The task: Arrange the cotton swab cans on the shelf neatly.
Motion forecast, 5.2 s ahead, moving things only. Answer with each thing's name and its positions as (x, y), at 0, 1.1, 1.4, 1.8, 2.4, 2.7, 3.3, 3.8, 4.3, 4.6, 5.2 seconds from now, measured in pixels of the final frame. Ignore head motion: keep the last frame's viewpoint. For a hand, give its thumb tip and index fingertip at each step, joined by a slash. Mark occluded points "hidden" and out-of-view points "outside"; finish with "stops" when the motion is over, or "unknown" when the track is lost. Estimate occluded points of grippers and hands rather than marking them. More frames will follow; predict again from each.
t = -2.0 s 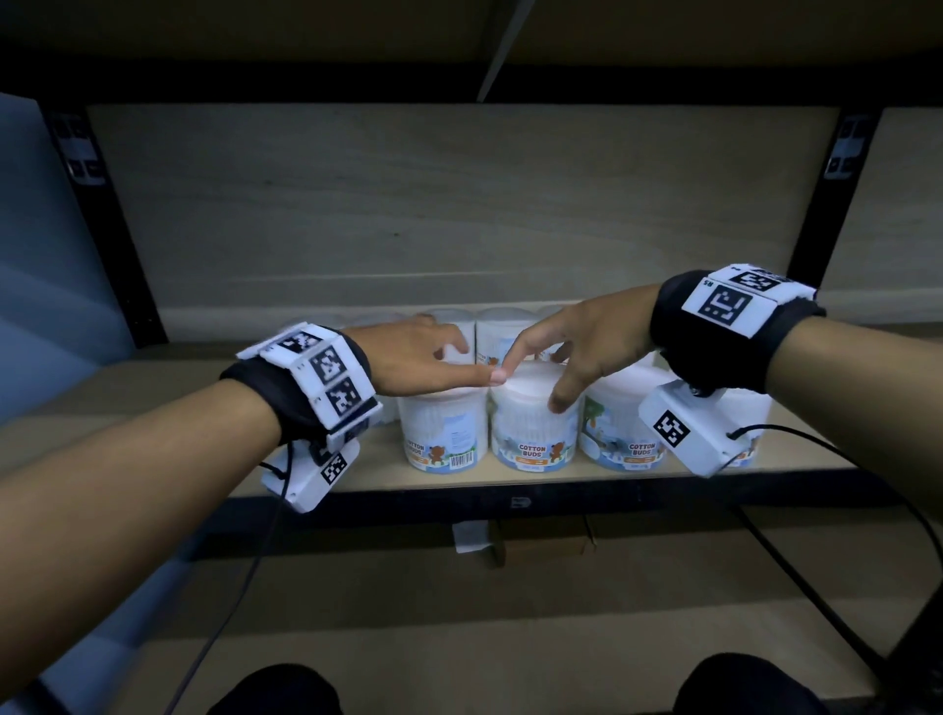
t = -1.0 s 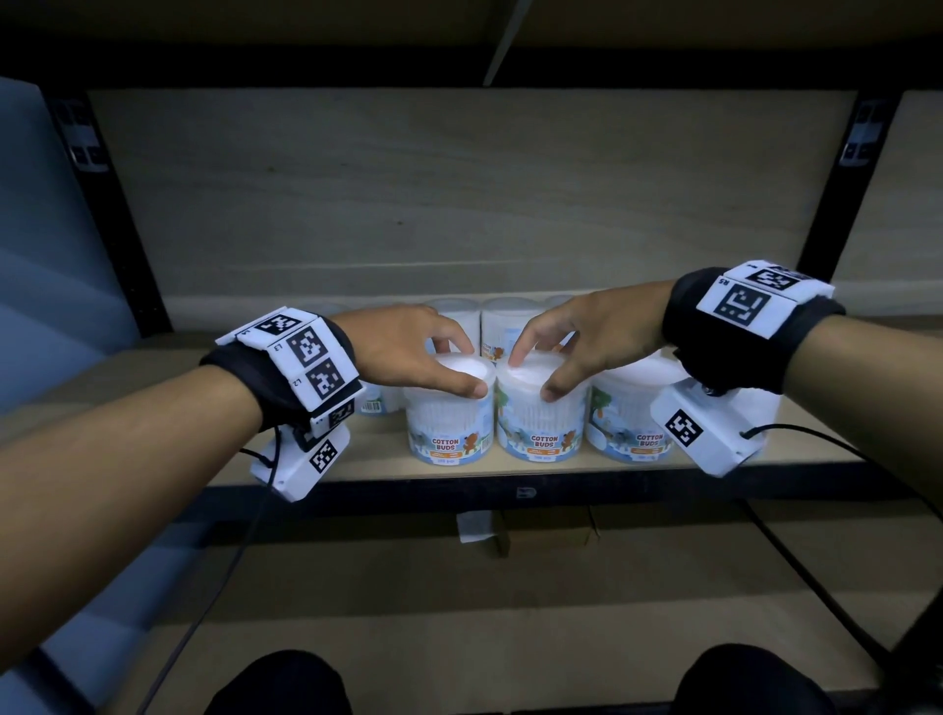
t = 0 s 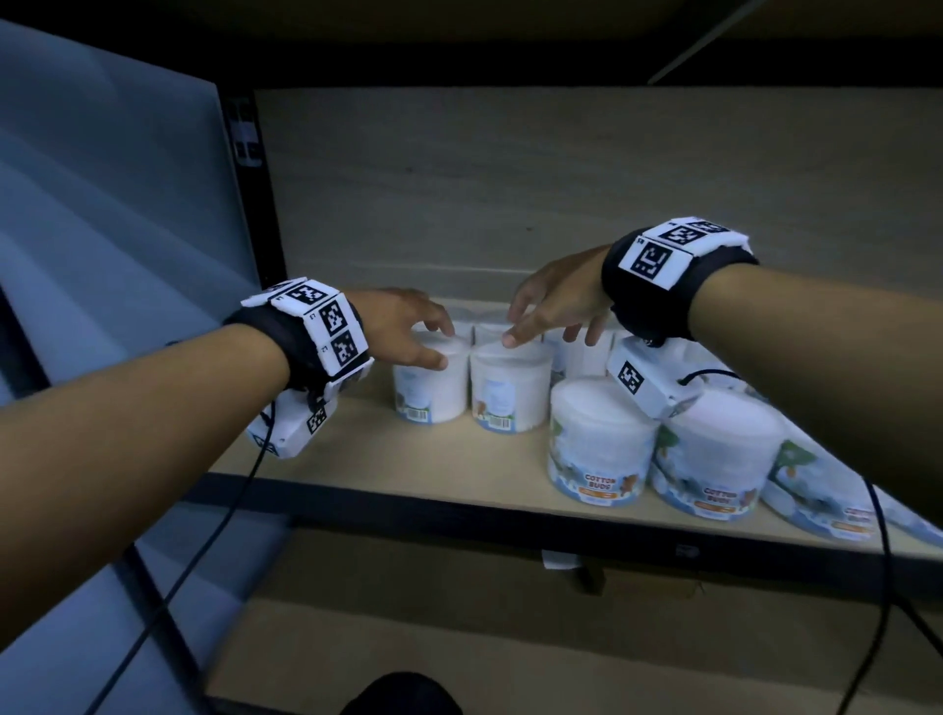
cotton buds can: (430, 380) (426, 385) (425, 390) (423, 389) (423, 392) (418, 400) (400, 426) (400, 428) (404, 437) stops
cotton buds can: (510, 386) (506, 388) (505, 391) (505, 394) (506, 398) (504, 407) (497, 435) (497, 437) (501, 447) stops
left hand: (446, 361)/(450, 334) (468, 358)/(443, 337) (462, 353)/(423, 340) (449, 356)/(434, 322) (440, 363)/(444, 344) (435, 370)/(441, 350) (420, 395)/(426, 371) (416, 393)/(425, 369) (467, 357)/(477, 330) (577, 330)/(588, 313) (737, 335)/(749, 324)
right hand: (501, 346)/(512, 328) (495, 370)/(498, 349) (510, 375)/(482, 350) (494, 371)/(486, 350) (500, 381)/(494, 355) (498, 391)/(491, 365) (490, 410)/(481, 378) (488, 415)/(479, 380) (545, 375)/(540, 356) (672, 354)/(656, 330) (809, 342)/(811, 335)

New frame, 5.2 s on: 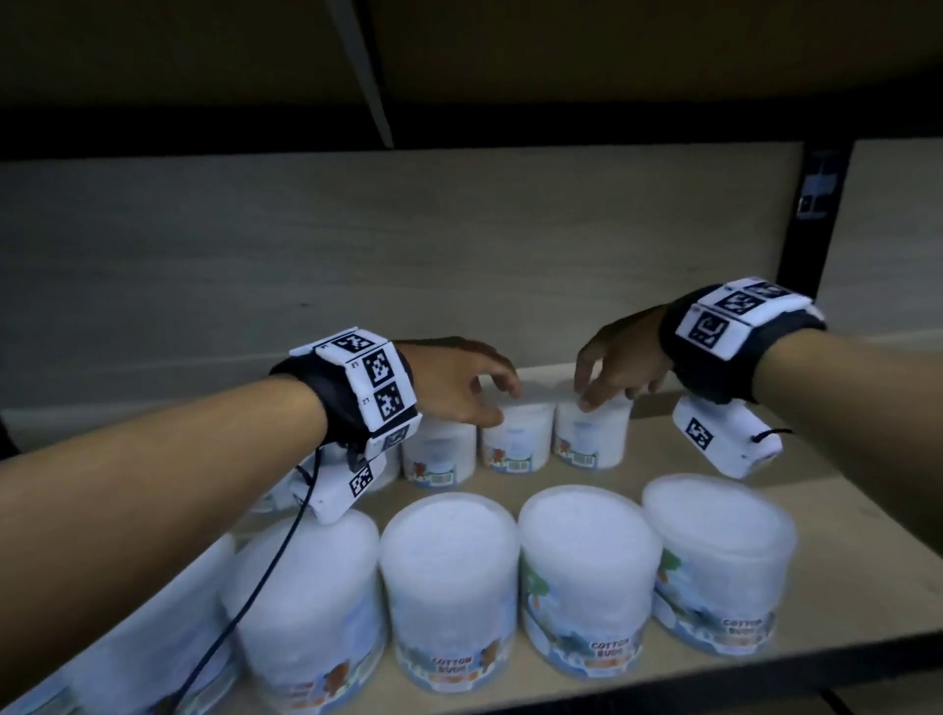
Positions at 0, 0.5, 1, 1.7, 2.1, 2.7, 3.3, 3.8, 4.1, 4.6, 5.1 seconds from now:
cotton buds can: (592, 429) (592, 428) (592, 429) (592, 434) (593, 434) (591, 433) (600, 442) (619, 450) (625, 454) (635, 459) (640, 463)
cotton buds can: (516, 435) (517, 431) (514, 431) (515, 441) (515, 440) (514, 440) (521, 447) (530, 456) (535, 463) (541, 468) (544, 471)
left hand: (502, 413)/(519, 395) (528, 395)/(534, 369) (521, 408)/(532, 374) (554, 403)/(514, 386) (542, 414)/(541, 381) (551, 415)/(527, 392) (562, 420)/(522, 400) (576, 445)/(545, 416) (581, 452)/(548, 426) (594, 462)/(560, 436) (589, 450)/(569, 423)
right hand: (577, 406)/(586, 394) (565, 406)/(577, 378) (574, 410)/(571, 380) (619, 417)/(566, 395) (573, 411)/(566, 387) (586, 421)/(558, 391) (599, 428)/(567, 400) (622, 448)/(587, 423) (626, 453)/(591, 427) (633, 468)/(597, 438) (641, 476)/(601, 444)

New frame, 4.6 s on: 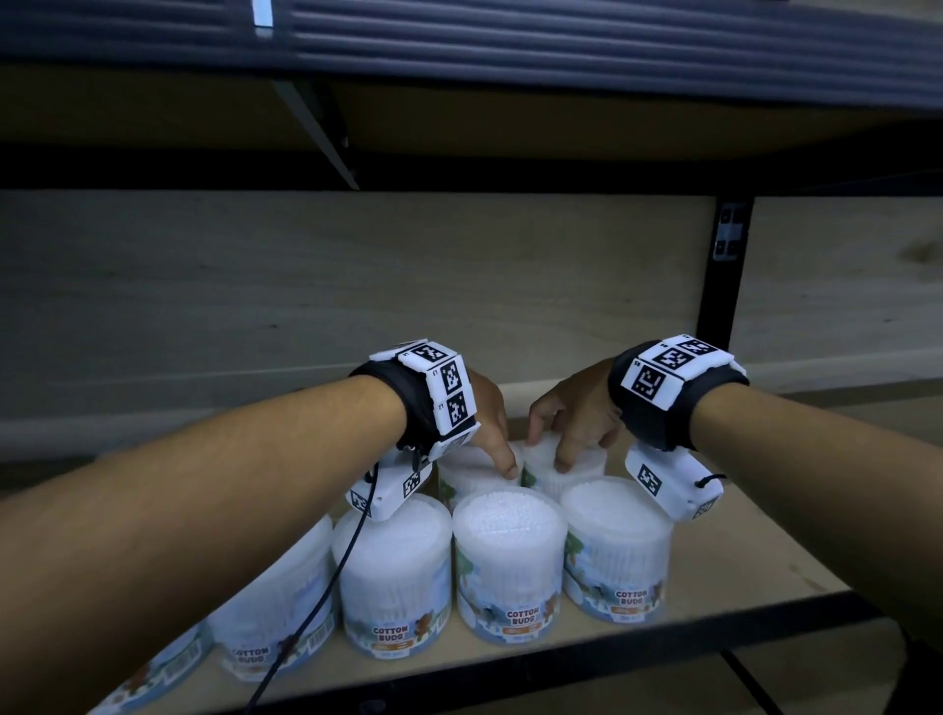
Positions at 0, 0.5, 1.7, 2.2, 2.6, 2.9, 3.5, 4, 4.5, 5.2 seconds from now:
cotton buds can: (479, 472) (478, 475) (407, 478) stops
left hand: (524, 466)/(500, 446) (520, 456)/(508, 434) (324, 438)/(349, 398) (324, 441)/(359, 405) (342, 440)/(344, 410) (360, 431)/(306, 429) (323, 443)/(351, 408) (354, 433)/(315, 431) (353, 433)/(320, 425) (343, 458)/(302, 448)
right hand: (558, 471)/(532, 447) (563, 478)/(534, 452) (376, 436)/(391, 396) (365, 438)/(381, 413) (382, 445)/(363, 416) (401, 445)/(362, 427) (368, 440)/(360, 420) (370, 439)/(359, 419) (370, 443)/(358, 421) (358, 471)/(347, 447)

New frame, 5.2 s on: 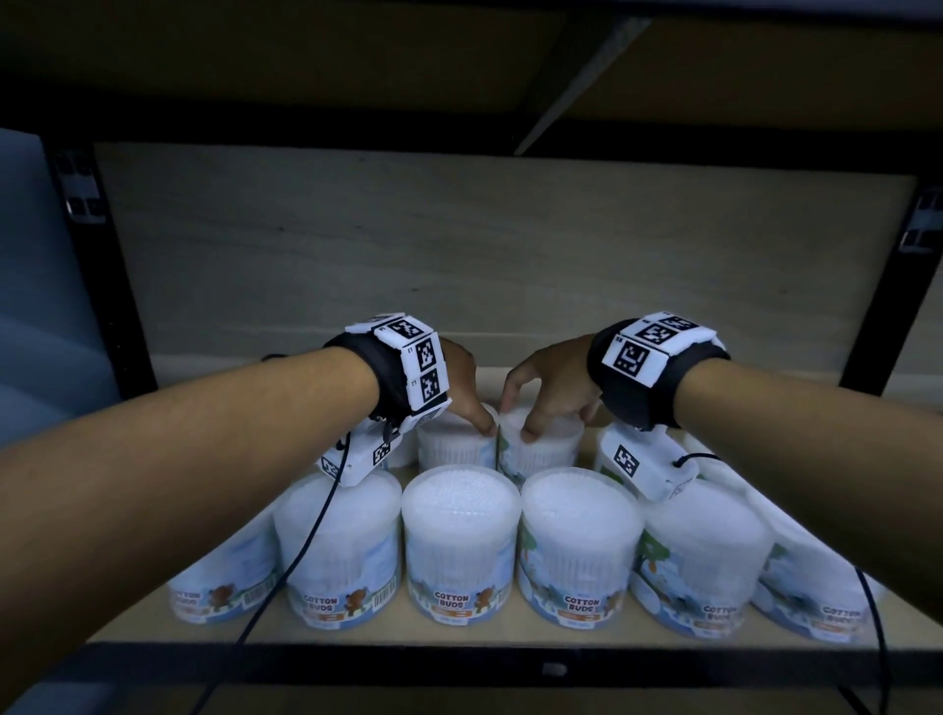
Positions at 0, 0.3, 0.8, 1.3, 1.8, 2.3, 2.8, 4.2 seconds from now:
cotton buds can: (399, 448) (399, 448) (399, 448) (399, 448) (399, 448) (399, 448) (388, 430) (376, 434)
cotton buds can: (320, 443) (320, 443) (320, 443) (320, 443) (320, 443) (320, 443) (312, 429) (305, 431)
left hand: (495, 426)/(451, 411) (499, 432)/(452, 418) (506, 441)/(452, 426) (504, 446)/(453, 437) (427, 415)/(418, 391) (319, 403)/(340, 376) (313, 419)/(339, 376) (306, 407)/(301, 372)
right hand: (522, 441)/(504, 415) (527, 440)/(508, 412) (535, 456)/(513, 427) (538, 461)/(512, 433) (499, 423)/(483, 382) (376, 402)/(372, 368) (358, 413)/(365, 385) (397, 424)/(352, 418)

